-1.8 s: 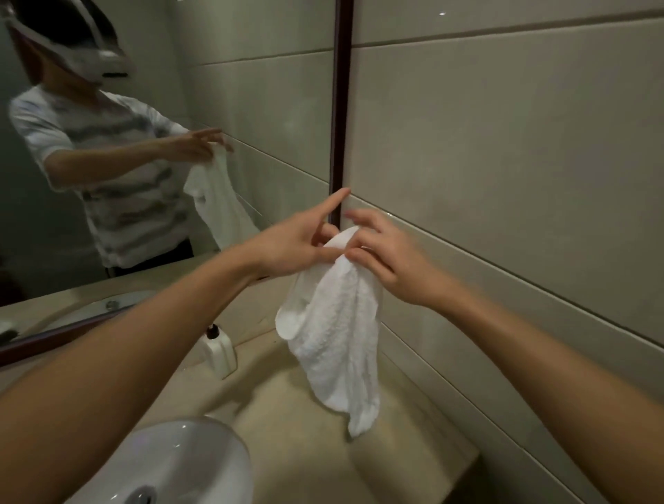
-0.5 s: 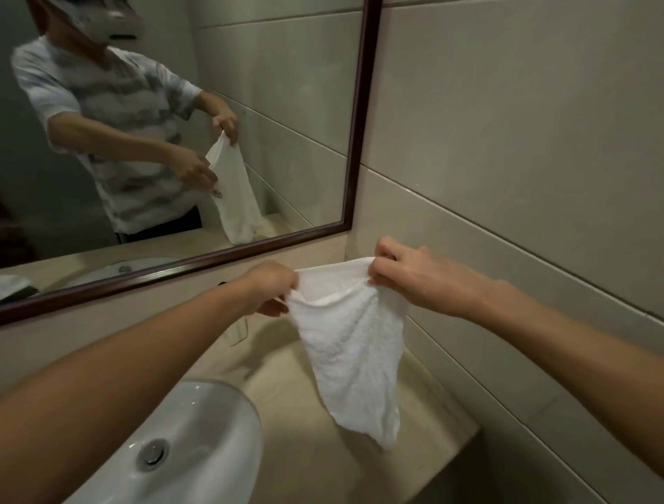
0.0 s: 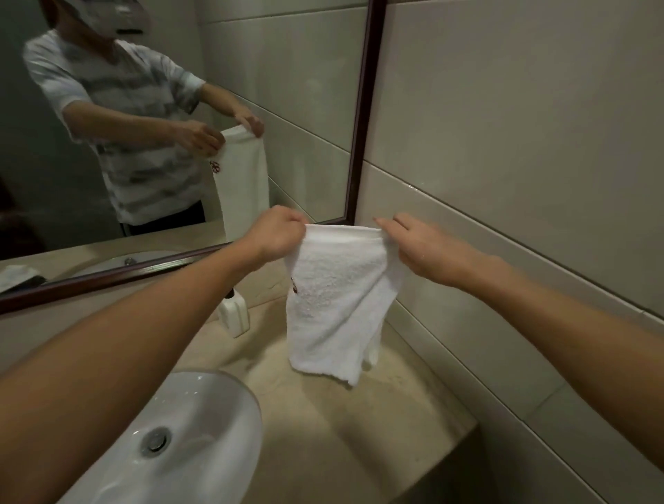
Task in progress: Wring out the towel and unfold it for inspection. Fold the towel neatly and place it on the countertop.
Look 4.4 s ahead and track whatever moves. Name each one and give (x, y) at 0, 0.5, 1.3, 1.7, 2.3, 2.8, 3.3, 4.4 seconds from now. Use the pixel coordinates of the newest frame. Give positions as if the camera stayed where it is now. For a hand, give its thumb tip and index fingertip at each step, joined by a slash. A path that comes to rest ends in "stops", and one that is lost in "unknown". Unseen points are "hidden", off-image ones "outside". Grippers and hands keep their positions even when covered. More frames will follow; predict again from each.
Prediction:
white towel with red flower logo: (338, 296) (354, 329) (349, 299) (349, 402) (347, 399) (338, 369) (315, 298) (312, 304)
left hand: (295, 229)/(306, 240) (311, 258)/(315, 253) (333, 302)/(332, 272) (321, 396)/(320, 380) (322, 364)/(313, 356) (310, 345)/(309, 335) (287, 289)/(273, 285) (262, 326)/(258, 329)
right hand: (403, 246)/(379, 219) (388, 263)/(381, 246) (391, 272)/(385, 266) (370, 378)/(369, 365) (364, 373)/(386, 373) (356, 348)/(363, 338) (325, 280)/(327, 275) (287, 310)/(290, 313)

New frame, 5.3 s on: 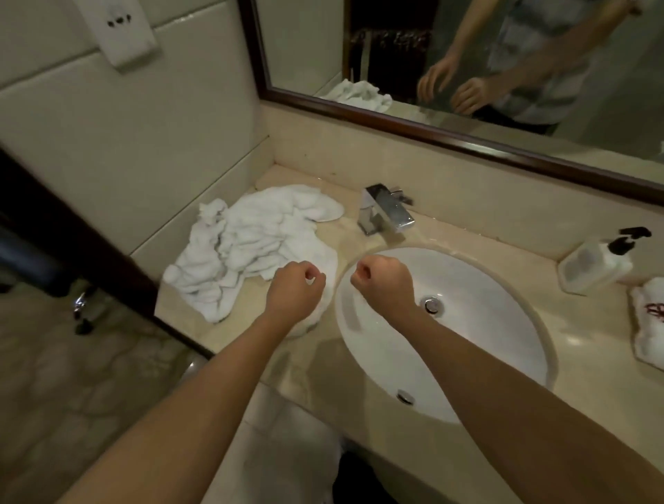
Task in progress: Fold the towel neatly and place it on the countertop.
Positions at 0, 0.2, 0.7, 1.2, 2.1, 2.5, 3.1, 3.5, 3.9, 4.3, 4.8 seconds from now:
white towel with red flower logo: (299, 255) (299, 255) (285, 248) (277, 173) (454, 196) (551, 264) (560, 283) (577, 280) (592, 268) stops
left hand: (320, 273)/(319, 280) (297, 254)/(295, 262) (288, 234)/(282, 222) (318, 164)/(304, 123) (456, 214)/(449, 210) (538, 231)/(534, 235) (536, 266)/(521, 259) (574, 254)/(562, 261) (615, 231)/(598, 241) (609, 235)/(611, 248) (610, 239)/(610, 251)
right hand: (361, 275)/(370, 282) (332, 257)/(338, 263) (298, 254)/(313, 259) (334, 132)/(337, 136) (540, 125)/(564, 122) (546, 271)/(547, 267) (574, 276)/(575, 264) (597, 289)/(598, 282) (653, 237)/(656, 219) (639, 257)/(633, 225) (635, 252)/(628, 230)

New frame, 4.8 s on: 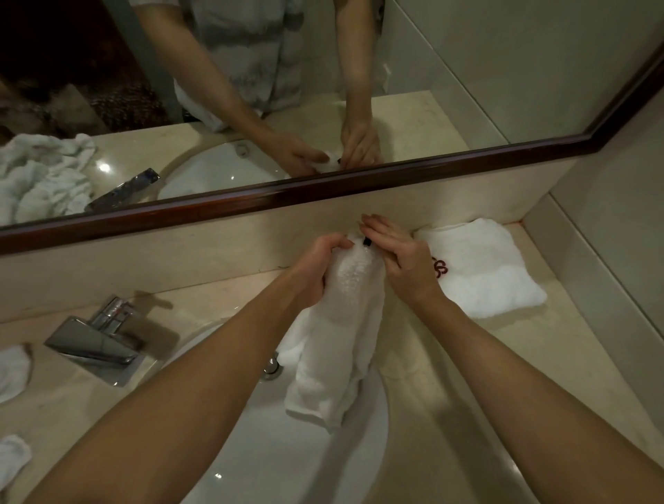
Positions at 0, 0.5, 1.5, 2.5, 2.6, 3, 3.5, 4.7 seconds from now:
white towel with red flower logo: (337, 330) (325, 346) (208, 417) (159, 469) (162, 467) (217, 440) (221, 415) (228, 389)
left hand: (353, 247)/(364, 251) (312, 284)/(323, 275) (138, 405)/(153, 401) (45, 500)/(45, 482) (67, 492)/(64, 473) (134, 424)/(155, 412) (180, 379)/(188, 376) (189, 366)/(202, 370)
right hand: (382, 244)/(366, 223) (418, 275)/(409, 252) (119, 306)/(134, 299) (190, 438)/(196, 424) (201, 424)/(211, 412) (238, 407)/(238, 395) (237, 409)/(232, 412) (215, 350)/(225, 357)

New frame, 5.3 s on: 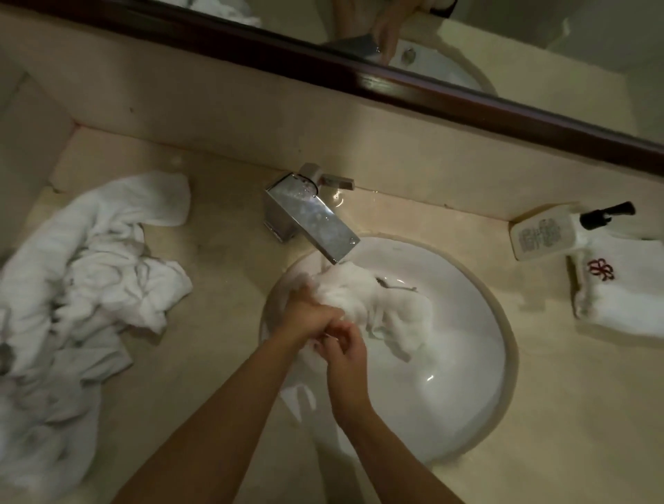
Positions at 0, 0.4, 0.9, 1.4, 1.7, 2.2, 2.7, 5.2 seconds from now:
white towel with red flower logo: (363, 307) (352, 319) (364, 328) (360, 329) (363, 325) (367, 336) (355, 319) (364, 304)
left hand: (347, 306)/(323, 285) (294, 282)/(308, 290) (331, 307)/(332, 309) (318, 325)/(320, 324) (341, 324)/(342, 329) (335, 316)/(348, 317) (307, 282)/(326, 291) (326, 264)/(335, 269)
right hand: (325, 333)/(328, 323) (355, 293)/(343, 294) (348, 337)/(336, 333) (366, 304)/(378, 322) (400, 303)/(396, 313) (338, 348)/(324, 336) (352, 323)/(340, 317) (348, 263)/(341, 270)

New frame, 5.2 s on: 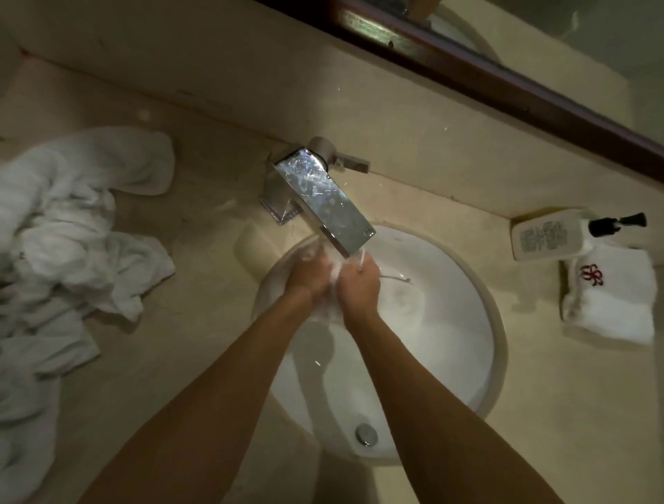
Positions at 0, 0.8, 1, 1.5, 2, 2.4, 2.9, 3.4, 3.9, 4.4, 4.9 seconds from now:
white towel with red flower logo: (363, 296) (362, 300) (356, 295) (351, 308) (352, 323) (370, 315) (357, 298) (358, 299) (355, 300) stops
left hand: (326, 252)/(333, 257) (327, 249)/(346, 254) (337, 252)/(350, 271) (304, 283)/(319, 300) (324, 300)/(331, 318) (339, 282)/(352, 291) (328, 256)/(344, 273) (330, 250)/(346, 267) (311, 264)/(324, 269) (307, 298)/(309, 301) (336, 299)/(328, 284)
right hand: (349, 252)/(340, 259) (321, 244)/(323, 242) (367, 240)/(354, 259) (393, 331)/(391, 364) (348, 323)/(349, 333) (349, 286)/(342, 310) (340, 236)/(338, 248) (334, 251)/(324, 273) (321, 248)/(313, 262) (359, 303)/(341, 295) (362, 289)/(354, 288)

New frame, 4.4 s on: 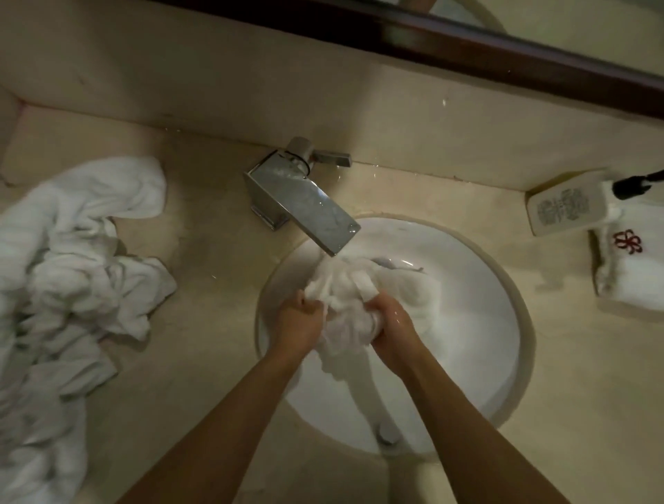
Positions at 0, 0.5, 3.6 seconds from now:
white towel with red flower logo: (355, 301) (352, 301) (339, 296)
left hand: (311, 300)/(315, 302) (333, 300)/(326, 285) (304, 266)/(315, 265)
right hand: (363, 300)/(346, 294) (360, 286)/(353, 286) (298, 273)/(294, 273)

